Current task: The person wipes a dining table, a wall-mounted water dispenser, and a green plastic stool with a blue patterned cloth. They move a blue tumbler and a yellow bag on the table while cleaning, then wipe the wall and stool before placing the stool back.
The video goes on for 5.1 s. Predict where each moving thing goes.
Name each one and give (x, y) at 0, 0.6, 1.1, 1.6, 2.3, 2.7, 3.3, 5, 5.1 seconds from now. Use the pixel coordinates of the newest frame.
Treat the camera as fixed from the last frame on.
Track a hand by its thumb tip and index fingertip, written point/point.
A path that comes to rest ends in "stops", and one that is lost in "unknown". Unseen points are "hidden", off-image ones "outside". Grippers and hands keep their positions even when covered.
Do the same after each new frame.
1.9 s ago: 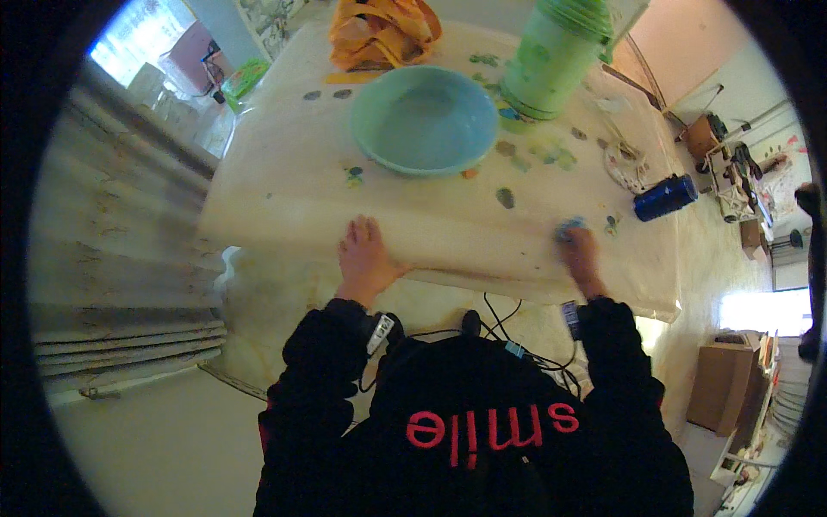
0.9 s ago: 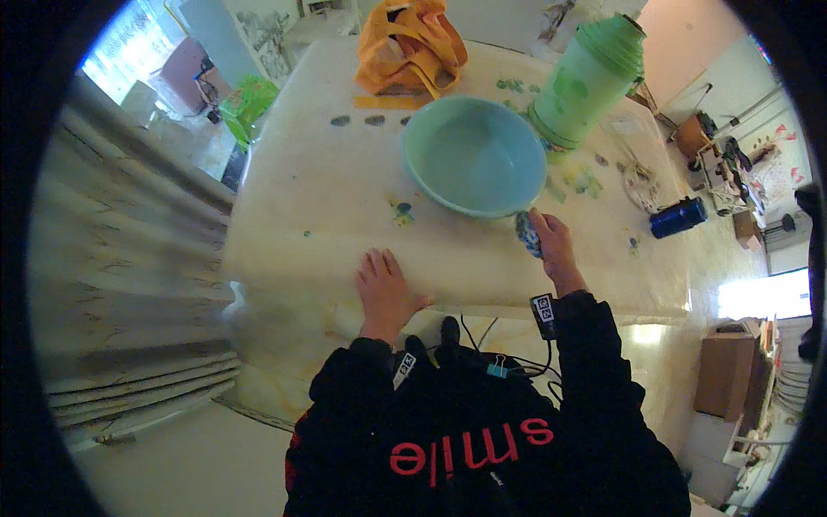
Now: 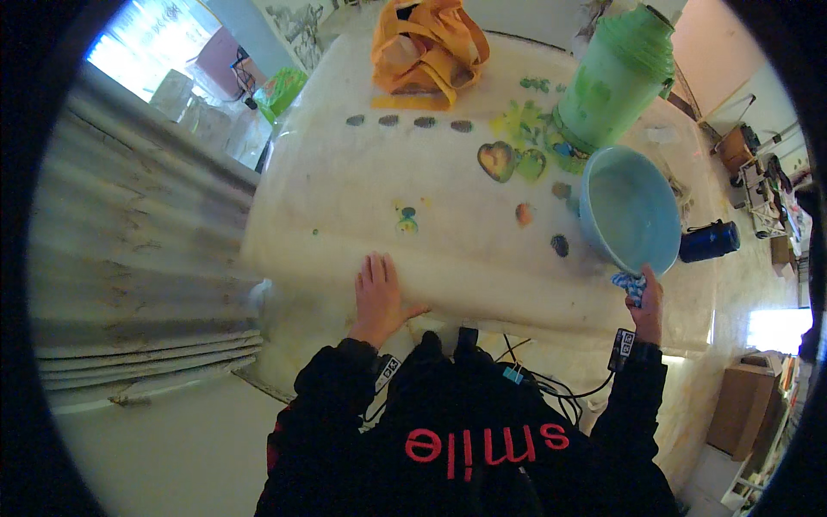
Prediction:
blue patterned cloth: (629, 286) (530, 225) (463, 231) (295, 239) (296, 245) (464, 186) (397, 214) (314, 159) (318, 166)
left hand: (426, 306)/(386, 255) (349, 281)/(321, 250) (303, 286)/(281, 249) (300, 288)/(279, 246) (293, 281)/(270, 238) (296, 281)/(278, 239) (239, 282)/(242, 258) (276, 152)/(288, 144) (276, 146)/(286, 139)
right hand: (644, 266)/(640, 272) (519, 236)/(523, 234) (457, 246)/(457, 239) (313, 253)/(311, 247) (317, 255)/(315, 249) (450, 193)/(453, 192) (389, 220)/(392, 216) (302, 177)/(307, 171) (304, 178)/(310, 171)

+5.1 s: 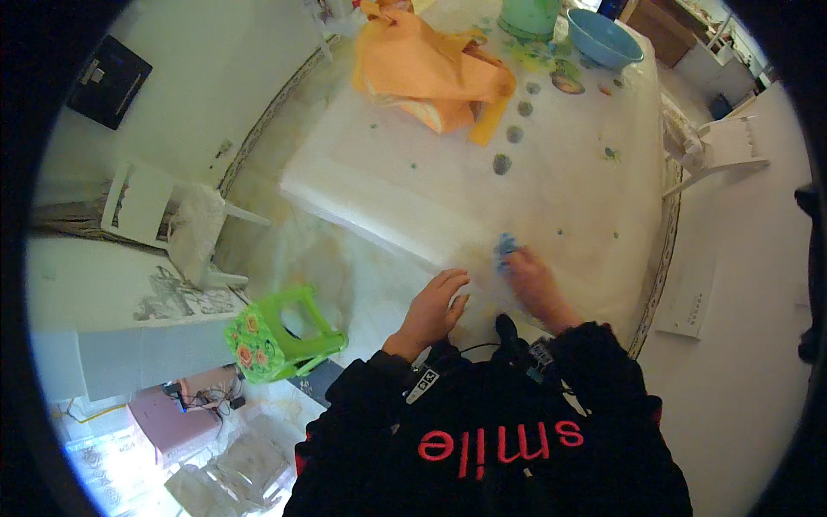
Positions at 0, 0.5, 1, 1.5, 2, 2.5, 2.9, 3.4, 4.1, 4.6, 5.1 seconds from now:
blue patterned cloth: (505, 251) (480, 225) (507, 118) (522, 78) (621, 183) (625, 238) (644, 229) (588, 187) (526, 151) (537, 153) (555, 166)
orange-yellow fabric bag: (432, 75) (432, 75) (432, 75) (449, 66) (494, 134) (541, 164) (532, 124) (507, 161) (500, 182) (505, 183) (506, 187)
left hand: (465, 301)/(467, 278) (405, 190)/(399, 165) (357, 42)/(339, 37) (390, 12)/(386, 17) (408, 73)/(412, 67) (500, 93)/(503, 80) (499, 2)/(480, 26) (495, 41)/(488, 62) (505, 118)/(512, 110) (506, 130)/(516, 124) (503, 123)/(511, 116)
right hand: (512, 275)/(509, 263) (482, 247)/(480, 238) (500, 103)/(516, 86) (527, 66)/(534, 66) (637, 182)/(645, 174) (634, 235)/(645, 228) (655, 231)/(665, 218) (524, 124)/(531, 114) (536, 135)/(551, 127) (549, 139)/(555, 131) (561, 157)/(564, 138)

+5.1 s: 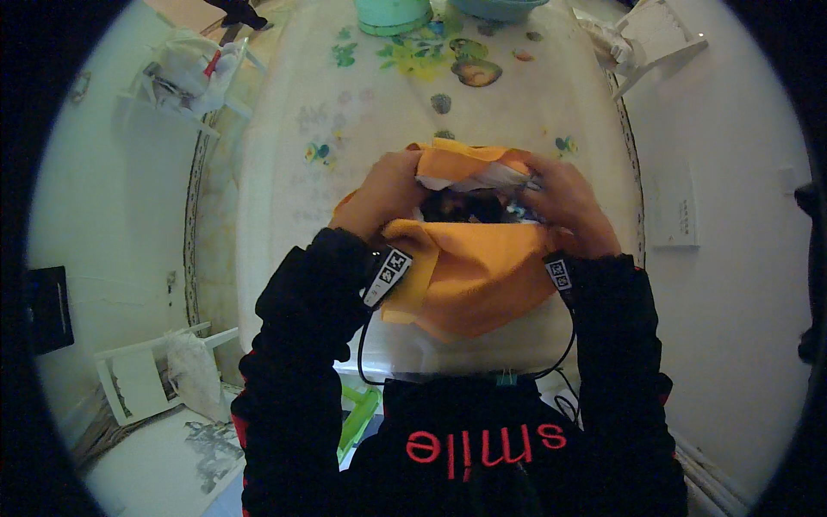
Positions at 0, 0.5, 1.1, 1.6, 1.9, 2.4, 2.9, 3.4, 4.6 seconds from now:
blue patterned cloth: (518, 206) (515, 201) (477, 198) (429, 195) (554, 161) (626, 199) (478, 212) (459, 165) (460, 267)
orange-yellow fabric bag: (470, 239) (466, 233) (479, 225) (467, 222) (467, 225) (471, 220) (478, 208) (459, 200) (422, 146)
left hand: (439, 183)/(443, 165) (430, 172)/(432, 157) (418, 243)/(427, 227) (441, 299)/(449, 290) (433, 306)/(440, 284) (460, 276)/(466, 256) (454, 189)/(450, 175) (428, 204)/(426, 183) (361, 46)/(350, 35)
right hand: (522, 192)/(515, 163) (521, 176)/(519, 152) (538, 263)/(537, 252) (457, 218)/(449, 202) (549, 174)/(548, 159) (633, 205)/(630, 186) (487, 256)/(486, 241) (474, 203)/(468, 187) (480, 282)/(472, 273)

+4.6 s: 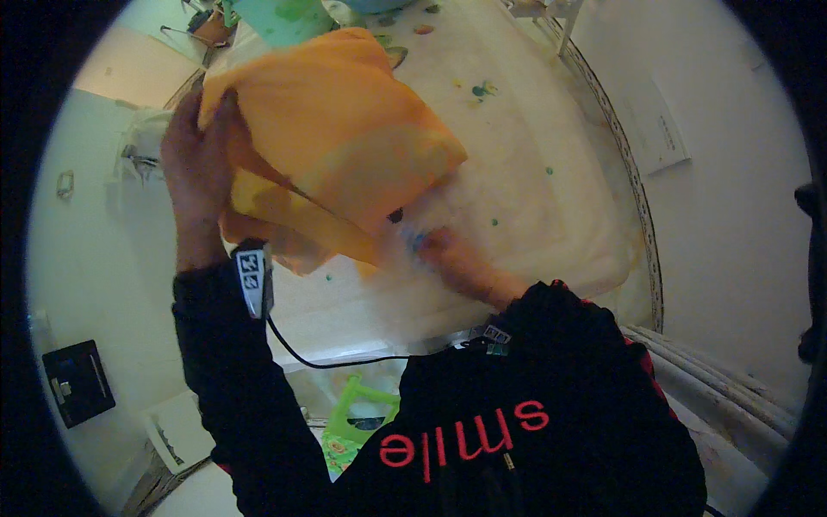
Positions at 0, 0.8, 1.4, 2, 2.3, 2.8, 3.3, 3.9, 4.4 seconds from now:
blue patterned cloth: (416, 242) (390, 200) (416, 247) (428, 261) (560, 217) (493, 228) (425, 265) (443, 259) (490, 276)
orange-yellow fabric bag: (329, 145) (270, 133) (334, 155) (323, 199) stops
left hand: (226, 99)/(222, 93) (157, 79)/(143, 89) (246, 165)/(237, 160) (282, 278)/(243, 262) (285, 332)/(259, 322) (292, 332)/(263, 320) (306, 353)/(267, 329) (303, 358)/(268, 334) (296, 357)/(259, 333)
right hand: (439, 251)/(429, 244) (403, 185)/(395, 182) (444, 261)/(437, 259) (457, 282)/(448, 275) (547, 235)/(549, 229) (498, 245)/(494, 236) (446, 281)/(440, 272) (464, 282)/(456, 271) (501, 302)/(499, 293)

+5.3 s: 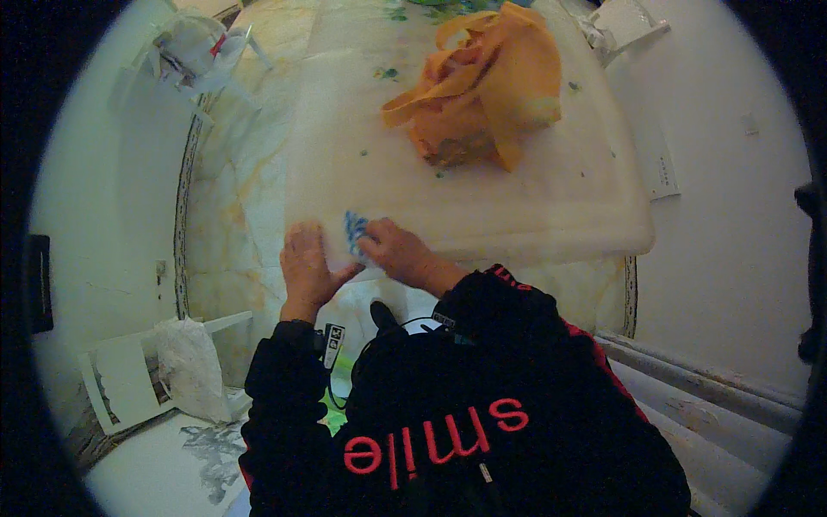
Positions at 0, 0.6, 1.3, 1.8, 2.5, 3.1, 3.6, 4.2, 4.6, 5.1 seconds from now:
blue patterned cloth: (355, 233) (471, 174) (483, 175) (505, 194) (398, 119) (488, 175) (385, 39) (411, 14) outside outside
left hand: (354, 267)/(316, 222) (369, 270)/(338, 219) (369, 274)/(377, 231) (283, 269)/(285, 244) (258, 199)/(266, 180) (283, 108)/(295, 94) (298, 32)/(312, 22) outside outside outside
right hand: (380, 249)/(376, 241) (465, 194)/(461, 184) (474, 194)/(477, 178) (491, 207)/(503, 194) (388, 138)/(394, 126) (463, 182)/(482, 181) (372, 53)/(382, 43) (394, 21)/(406, 15) outside (403, 25)/(423, 17)

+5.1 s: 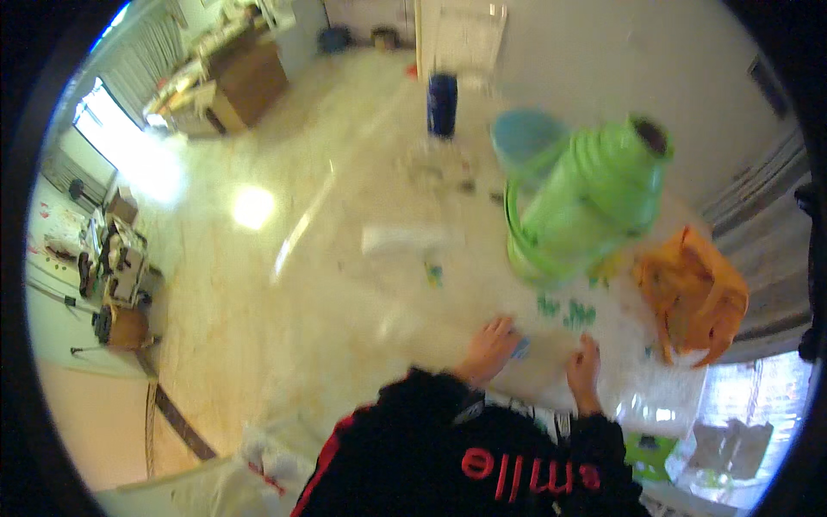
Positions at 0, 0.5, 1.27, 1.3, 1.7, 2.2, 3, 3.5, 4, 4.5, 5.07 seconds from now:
blue patterned cloth: (518, 346) (357, 288) (388, 279) (415, 281) (399, 304) (496, 339) (534, 337) (496, 312) (469, 325) (569, 398) (619, 364)
left hand: (505, 346)/(512, 335) (366, 306)/(368, 292) (398, 295)/(398, 282) (423, 308)/(424, 297) (401, 316)/(405, 307) (487, 362)/(494, 352) (527, 362)/(533, 358) (486, 332)/(494, 328) (466, 339)/(473, 333) (557, 410)/(567, 405) (615, 368)/(620, 361)
right hand: (578, 355)/(584, 334) (555, 363)/(559, 349) (545, 429)/(554, 417) (543, 429)/(551, 418) (557, 459)/(564, 453) (556, 430)/(560, 423) (514, 387)/(525, 386) (513, 387)/(520, 388) (516, 440)/(517, 440) (518, 476)/(521, 474) (502, 513)/(504, 514)

